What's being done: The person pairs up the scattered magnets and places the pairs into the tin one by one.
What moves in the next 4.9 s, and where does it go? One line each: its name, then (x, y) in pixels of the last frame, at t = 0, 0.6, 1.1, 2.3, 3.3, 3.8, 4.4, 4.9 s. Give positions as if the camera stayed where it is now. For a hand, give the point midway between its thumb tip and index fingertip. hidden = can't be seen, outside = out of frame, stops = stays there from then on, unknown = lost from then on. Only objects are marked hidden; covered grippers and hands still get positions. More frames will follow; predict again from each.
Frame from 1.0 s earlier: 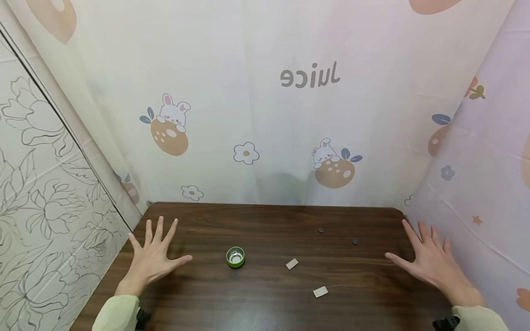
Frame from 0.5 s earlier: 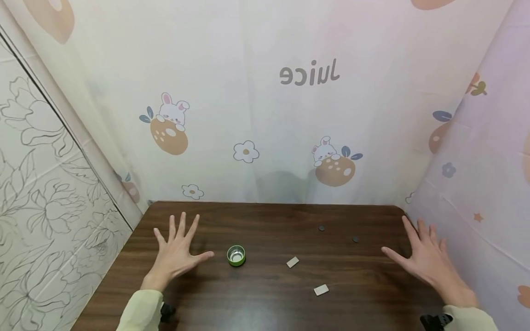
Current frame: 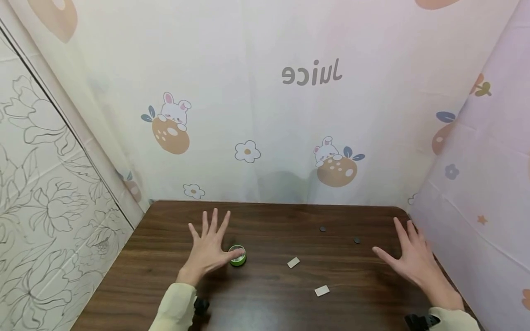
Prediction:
left hand: (243, 232) (279, 233) (300, 241) (304, 259) stops
right hand: (397, 233) (378, 245) (365, 255) (339, 278) (330, 289) (328, 290) (328, 295) (330, 297)

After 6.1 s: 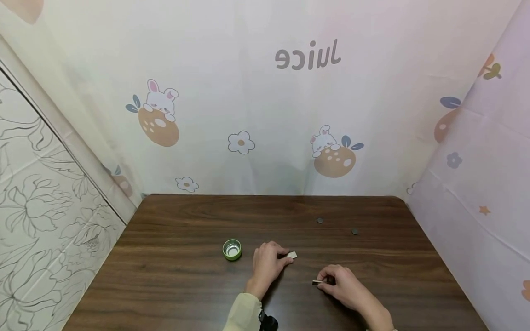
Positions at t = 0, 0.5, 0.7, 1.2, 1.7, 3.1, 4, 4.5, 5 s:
rectangular silver magnet: (318, 282) (318, 283) (318, 282) (318, 280) (315, 270) (296, 264) stops
left hand: (300, 257) (300, 260) (300, 261) (297, 259) (294, 257) (300, 264) (299, 267) stops
right hand: (327, 289) (327, 289) (327, 289) (324, 285) (324, 276) (304, 268) stops

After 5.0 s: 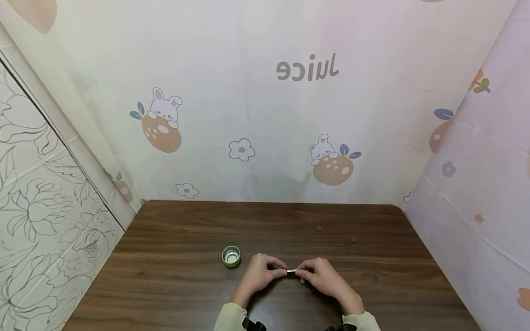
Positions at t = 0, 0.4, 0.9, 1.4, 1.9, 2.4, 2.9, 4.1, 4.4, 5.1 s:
small green metal tin: (231, 257) (231, 257) (231, 257) (231, 257) (231, 257) (231, 257) (231, 257) (234, 258) (235, 259) (242, 264)
left hand: (296, 273) (295, 270) (288, 255) (262, 239) (235, 237) (228, 244) (238, 251) (245, 258) (247, 260) (255, 267)

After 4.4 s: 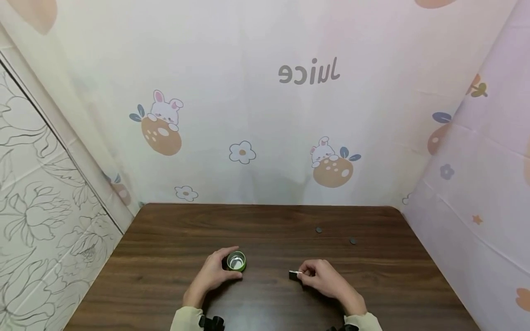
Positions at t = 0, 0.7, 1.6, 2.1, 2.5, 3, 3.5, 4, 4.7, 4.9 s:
small green metal tin: (236, 262) (243, 267) (248, 270) stops
rectangular silver magnet: (294, 275) (290, 270) (278, 263) (270, 261) (264, 259) (257, 264) (252, 263) (249, 266) stops
rectangular silver magnet: (294, 274) (290, 269) (278, 262) (270, 260) (264, 258) (257, 263) (252, 262) (249, 265) stops
left hand: (248, 263) (256, 270) (261, 273) stops
right hand: (306, 279) (302, 275) (291, 267) (282, 264) (277, 264) (269, 267) (264, 267) (260, 267) stops

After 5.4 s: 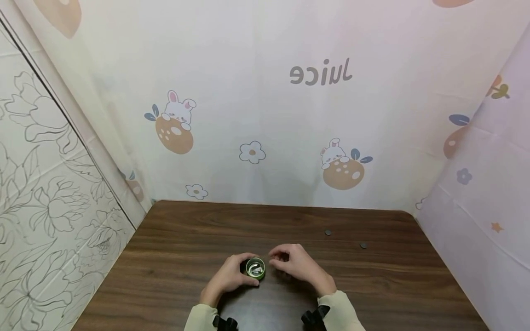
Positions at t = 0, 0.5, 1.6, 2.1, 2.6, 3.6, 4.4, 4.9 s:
left hand: (268, 273) (268, 273) (268, 273) (268, 273) (268, 273) (268, 273) (267, 259) (290, 214)
right hand: (277, 261) (298, 256) (341, 238) (359, 228) (368, 224) (373, 243) stops

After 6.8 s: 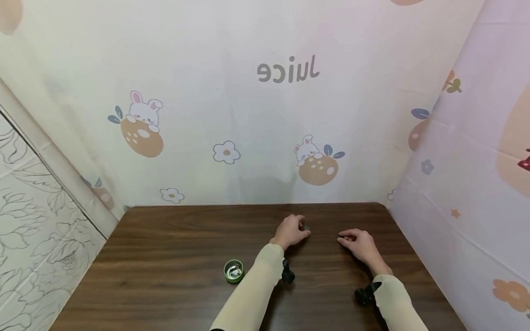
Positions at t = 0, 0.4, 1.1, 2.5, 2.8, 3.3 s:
round black magnet: (340, 237) (339, 237) (339, 237) (337, 239) (333, 239) (323, 240)
left hand: (316, 227) (316, 229) (316, 232) (313, 236) (314, 238) (315, 240)
right hand: (348, 239) (348, 240) (348, 240) (347, 240) (343, 241) (332, 242)

